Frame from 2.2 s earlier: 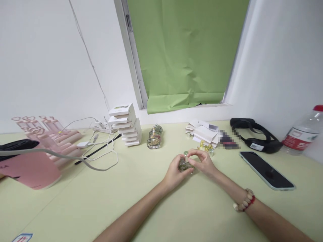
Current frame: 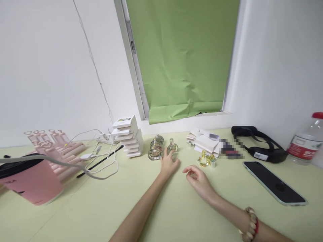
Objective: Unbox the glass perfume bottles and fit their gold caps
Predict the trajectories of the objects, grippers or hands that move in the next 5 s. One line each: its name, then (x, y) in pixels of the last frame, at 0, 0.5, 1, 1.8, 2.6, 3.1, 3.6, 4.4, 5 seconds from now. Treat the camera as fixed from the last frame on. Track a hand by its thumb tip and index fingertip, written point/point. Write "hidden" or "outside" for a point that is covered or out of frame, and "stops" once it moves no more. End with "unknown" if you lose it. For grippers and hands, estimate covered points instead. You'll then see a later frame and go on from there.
clear glass perfume bottle with silver cap: (172, 148) (169, 142) (171, 142) (172, 141) (170, 138) stops
pale amber glass perfume bottle: (155, 154) (155, 154) (155, 154) (155, 154) (155, 154) (155, 154) (155, 154) (155, 152) (162, 156)
left hand: (176, 159)/(176, 151) (175, 153)/(172, 145) (176, 153)/(174, 146) (175, 149)/(175, 145) (177, 150)/(174, 142) (178, 151)/(176, 144) (179, 150)/(177, 144) (158, 156)/(149, 148) (164, 156)/(161, 152)
right hand: (188, 176)/(184, 174) (189, 177)/(183, 175) (188, 178)/(182, 176) (187, 179)/(181, 177) (187, 178)/(181, 177) (186, 180)/(180, 178) (186, 184)/(180, 184) (188, 180)/(190, 167) (188, 179)/(194, 164)

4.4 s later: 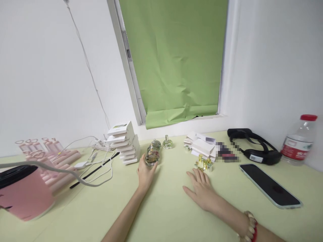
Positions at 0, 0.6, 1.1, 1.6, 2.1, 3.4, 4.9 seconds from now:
pale amber glass perfume bottle: (152, 159) (158, 162) (176, 178) (184, 184) (187, 186) stops
left hand: (155, 162)/(145, 154) (160, 162)/(158, 158) (175, 178)/(175, 177) (182, 183)/(182, 183) (185, 184)/(187, 180) (186, 187)/(184, 182) (185, 186)/(184, 182)
right hand: (185, 186)/(187, 173) (186, 185)/(191, 169) (191, 174)/(185, 170) (188, 168)/(186, 167) (184, 175)/(182, 174) (196, 168)/(195, 168) (199, 169)/(198, 172)

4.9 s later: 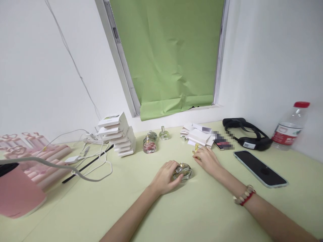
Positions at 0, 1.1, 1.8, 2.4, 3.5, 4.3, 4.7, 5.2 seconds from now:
gold perfume cap: hidden hidden hidden hidden hidden (202, 152) (201, 152) (185, 156)
left hand: (182, 175)/(181, 171) (182, 174)/(182, 170) (182, 175)/(181, 172) (182, 175)/(184, 166) (179, 173)/(182, 166) (179, 175)/(180, 165) (180, 173)/(181, 165) (182, 175)/(184, 162)
right hand: (195, 158)/(194, 160) (181, 164)/(178, 162) (183, 164)/(178, 153) (182, 165)/(177, 156) (189, 152)/(187, 150) (202, 153)/(200, 151) (200, 152)/(197, 153) (188, 153)/(186, 151)

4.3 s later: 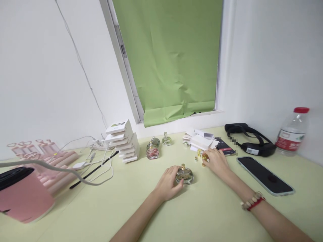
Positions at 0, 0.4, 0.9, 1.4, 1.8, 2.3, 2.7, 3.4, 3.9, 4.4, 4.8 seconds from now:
pale amber glass perfume bottle: (185, 176) (185, 176) (189, 177) (188, 177) (188, 177) (188, 177) (188, 178) (189, 178) (187, 179) (177, 169) (175, 165)
gold perfume cap: (205, 157) (204, 158) (188, 162) (191, 156) (190, 159) (188, 161) (187, 166) (187, 168) (187, 168) (178, 165) (173, 156)
left hand: (183, 181)/(183, 171) (184, 179)/(185, 170) (185, 181)/(187, 168) (183, 184)/(190, 171) (184, 186)/(192, 171) (185, 186)/(193, 171) (180, 181)/(183, 173) (186, 180)/(187, 169) (189, 184)/(186, 170) (178, 172)/(178, 167) (176, 167)/(173, 159)
right hand: (206, 158)/(204, 157) (203, 158)/(200, 159) (190, 159)/(189, 157) (194, 153)/(193, 151) (192, 157)/(190, 154) (191, 158)/(190, 156) (189, 165)/(187, 163) (189, 168)/(187, 166) (188, 170)/(187, 168) (184, 172)/(180, 167) (184, 176)/(180, 176)

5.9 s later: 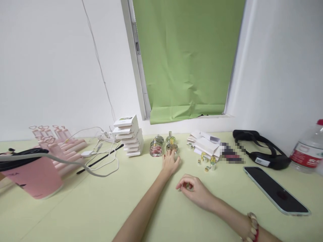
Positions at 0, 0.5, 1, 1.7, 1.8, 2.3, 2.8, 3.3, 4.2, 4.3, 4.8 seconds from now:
pale amber glass perfume bottle: (172, 148) (171, 142) (171, 142) (171, 139) stops
gold perfume cap: (172, 141) (171, 135) stops
left hand: (178, 156)/(177, 151) (177, 148)/(175, 145) (177, 149)/(172, 142) (179, 150)/(177, 144) (178, 149)/(176, 143) (177, 146)/(174, 137) (179, 147)/(175, 137) (179, 147)/(176, 138) (175, 150)/(176, 144) (173, 153)/(175, 147) (166, 150)/(161, 139)

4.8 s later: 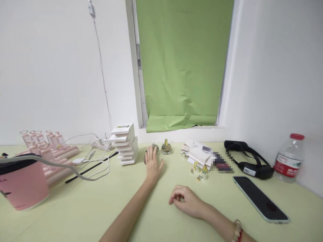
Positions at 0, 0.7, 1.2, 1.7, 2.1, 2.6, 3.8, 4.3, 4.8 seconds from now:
pink glass perfume bottle: (149, 157) (153, 163) (170, 181) (175, 187) (177, 188) (178, 189) (181, 195) stops
left hand: (161, 159)/(156, 148) (160, 164)/(152, 159) (174, 181)/(170, 180) (181, 188)/(176, 187) (182, 191)/(177, 188) (183, 191)/(178, 189) (168, 180)/(169, 181) (172, 178)/(173, 173) (176, 186)/(179, 183)
right hand: (177, 202)/(170, 206) (179, 199)/(172, 202) (198, 176)/(194, 171) (199, 180)/(199, 182) (203, 181)/(201, 179) (197, 183)/(194, 186) (191, 176)/(187, 177) (185, 176)/(183, 174) (178, 188)/(176, 184)

